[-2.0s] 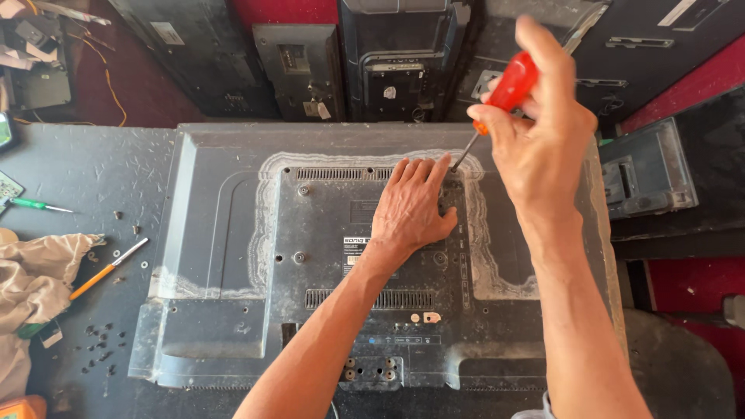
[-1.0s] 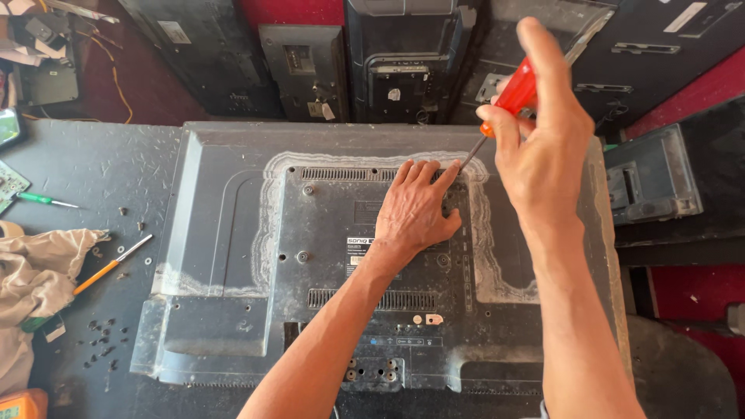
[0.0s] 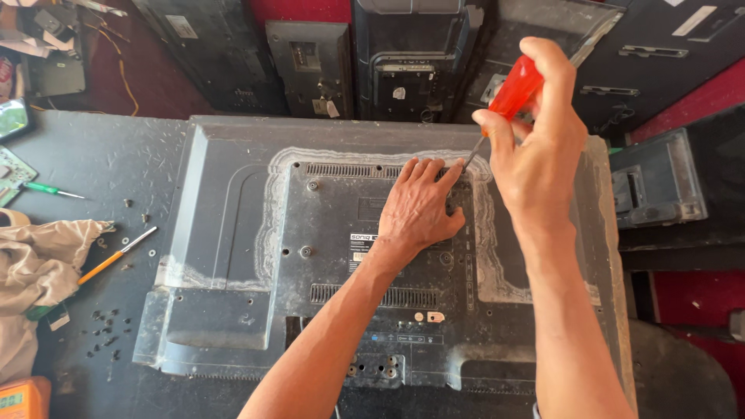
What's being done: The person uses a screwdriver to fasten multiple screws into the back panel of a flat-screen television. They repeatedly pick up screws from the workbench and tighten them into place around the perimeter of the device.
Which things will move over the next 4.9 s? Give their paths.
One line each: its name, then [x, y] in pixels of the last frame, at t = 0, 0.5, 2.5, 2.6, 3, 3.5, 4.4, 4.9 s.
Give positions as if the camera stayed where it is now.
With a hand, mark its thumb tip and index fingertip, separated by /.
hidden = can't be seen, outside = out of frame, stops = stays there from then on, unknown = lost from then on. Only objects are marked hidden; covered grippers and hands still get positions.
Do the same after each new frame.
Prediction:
red-handled screwdriver: [505, 102] [508, 109] hidden hidden hidden [438, 311] outside outside
left hand: [458, 208]/[459, 157] [456, 211]/[458, 159] [105, 352]/[69, 312] [107, 355]/[73, 312] [108, 351]/[74, 317] [125, 349]/[103, 320] [197, 365]/[192, 336] [208, 368]/[208, 343]

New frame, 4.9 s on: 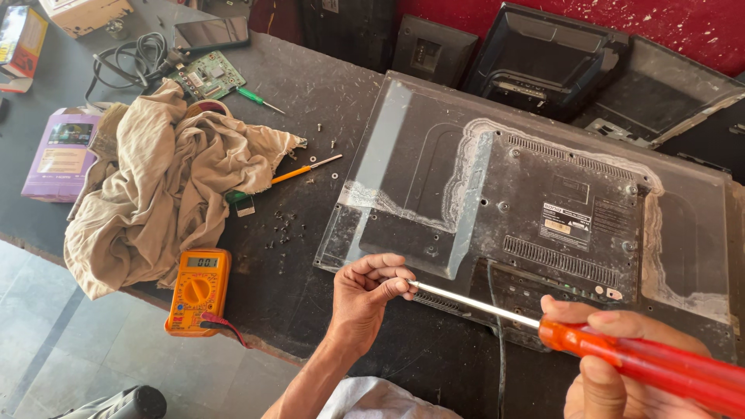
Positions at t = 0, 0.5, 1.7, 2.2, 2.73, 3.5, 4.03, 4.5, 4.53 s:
red-handled screwdriver: [594, 345] [683, 272] [674, 106] [668, 97] [665, 94] [675, 86] [668, 94] [659, 94] [658, 96]
small black screw: [410, 283] [500, 234] [585, 149] [592, 148] [588, 150] [593, 148] [587, 151] stops
left hand: [402, 280]/[401, 260] [480, 265]/[466, 212] [509, 277]/[505, 217] [510, 274]/[507, 214] [510, 274]/[506, 214] [509, 274]/[505, 215] [508, 273]/[505, 215] [502, 275]/[516, 237] [499, 276]/[518, 244]
right hand: [596, 337]/[605, 327] [680, 269]/[732, 260] [657, 101]/[742, 54] [640, 91]/[725, 29] [643, 88]/[718, 31] [655, 76]/[722, 19] [657, 83]/[711, 36] [658, 87]/[703, 36] [655, 85]/[704, 34]

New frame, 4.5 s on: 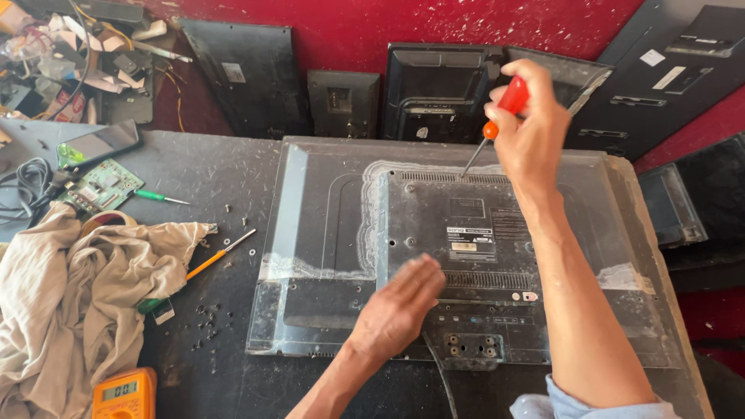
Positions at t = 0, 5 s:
left hand: [431, 307]/[437, 271] [193, 355]/[159, 330]

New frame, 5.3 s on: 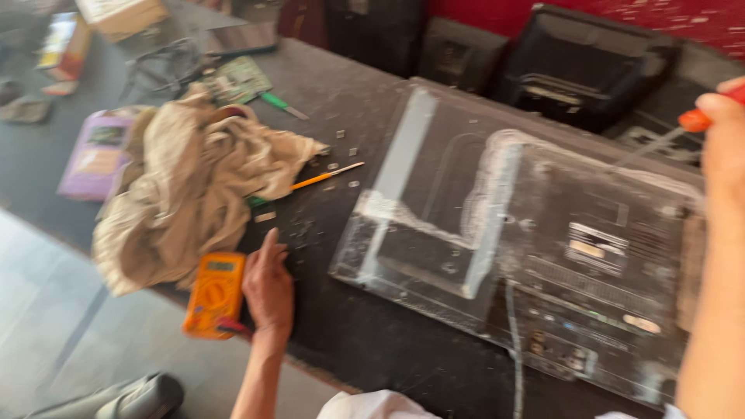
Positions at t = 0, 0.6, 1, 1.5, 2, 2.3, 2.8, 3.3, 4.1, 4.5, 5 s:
red-handled screwdriver: [694, 121] [668, 275] [660, 319] [651, 319] [654, 346] [654, 338] [697, 253] [657, 222] [644, 231] [613, 198] [589, 196]
small black screw: hidden [405, 265] [431, 264] [436, 268] [457, 292] [470, 286] [535, 224] [520, 211] [519, 205] [526, 186] [520, 198]
left hand: [276, 258]/[273, 229] [394, 264]/[375, 237] [425, 268]/[408, 236] [430, 268]/[416, 239] [451, 288]/[446, 272] [464, 285]/[459, 265] [501, 294]/[482, 233] [496, 298]/[479, 235] [494, 313]/[475, 244] [493, 313]/[472, 248] [496, 304]/[478, 238]
right hand: [722, 105]/[732, 93] [726, 293]/[723, 277] [697, 322]/[702, 311] [684, 324]/[689, 317] [694, 355]/[696, 348] [696, 346]/[702, 343] [698, 259]/outside [648, 235]/outside [649, 223]/[679, 206] [604, 210]/[684, 167] [567, 200]/[643, 152]

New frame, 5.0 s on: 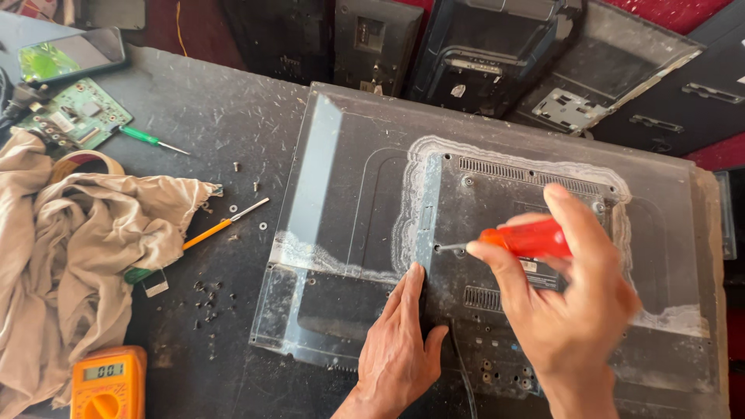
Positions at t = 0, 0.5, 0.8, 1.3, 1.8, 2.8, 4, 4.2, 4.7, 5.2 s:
red-handled screwdriver: [512, 240] [502, 230] [505, 233] [506, 217] [503, 215] [518, 201] [501, 220] [507, 224] [497, 227] [502, 235]
small black screw: [438, 248] [430, 264] [426, 274] [428, 266] [428, 266] [439, 246] [430, 270] [430, 271] [429, 277] [434, 284]
small black screw: hidden hidden hidden hidden hidden hidden hidden hidden [228, 350] [273, 352]
left hand: [440, 334]/[410, 267] [442, 327]/[413, 259] [444, 324]/[420, 255] [445, 322]/[421, 255] [445, 321]/[422, 254] [429, 328]/[407, 265] [157, 344]/[158, 312] [143, 345]/[149, 317] [212, 351]/[218, 343] [260, 353]/[260, 344]
right hand: [490, 241]/[563, 189] [493, 220]/[541, 171] [494, 217]/[541, 178] [498, 205]/[540, 168] [504, 211]/[548, 173] [530, 201]/[559, 162] [495, 211]/[538, 184] [497, 212]/[544, 182] [490, 218]/[532, 191] [485, 215]/[536, 188]

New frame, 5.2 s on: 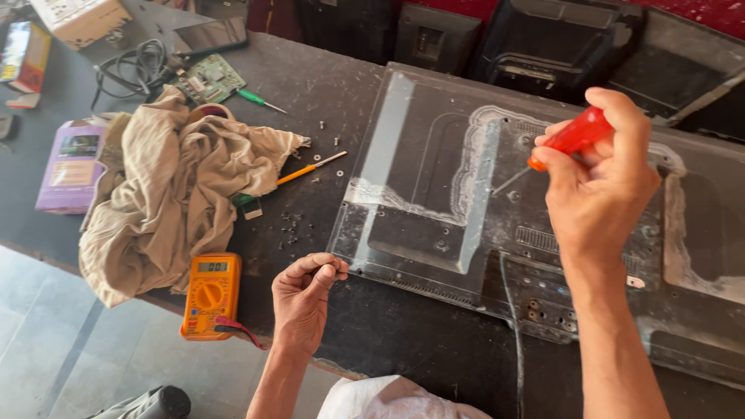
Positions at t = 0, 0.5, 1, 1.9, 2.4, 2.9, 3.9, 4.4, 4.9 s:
red-handled screwdriver: [556, 147] [557, 142] [554, 149] [558, 135] [557, 143] [541, 138] outside outside outside
small black screw: [494, 193] [504, 191] [510, 190] hidden hidden hidden hidden hidden hidden
small black screw: [342, 269] [357, 270] [371, 271] [362, 274] [364, 275] [361, 275] [394, 303] [435, 353] [512, 386]
left hand: [332, 268]/[333, 261] [348, 269]/[350, 261] [363, 270]/[366, 262] [353, 270]/[356, 262] [354, 272]/[357, 263] [351, 273]/[355, 264] [390, 308]/[398, 303] [430, 352]/[437, 347] [508, 385]/[513, 383]
right hand: [542, 135]/[587, 97] [541, 143]/[592, 81] [536, 141]/[577, 91] [533, 137]/[579, 88] [529, 142]/[574, 84] [525, 145]/[560, 86] outside outside outside

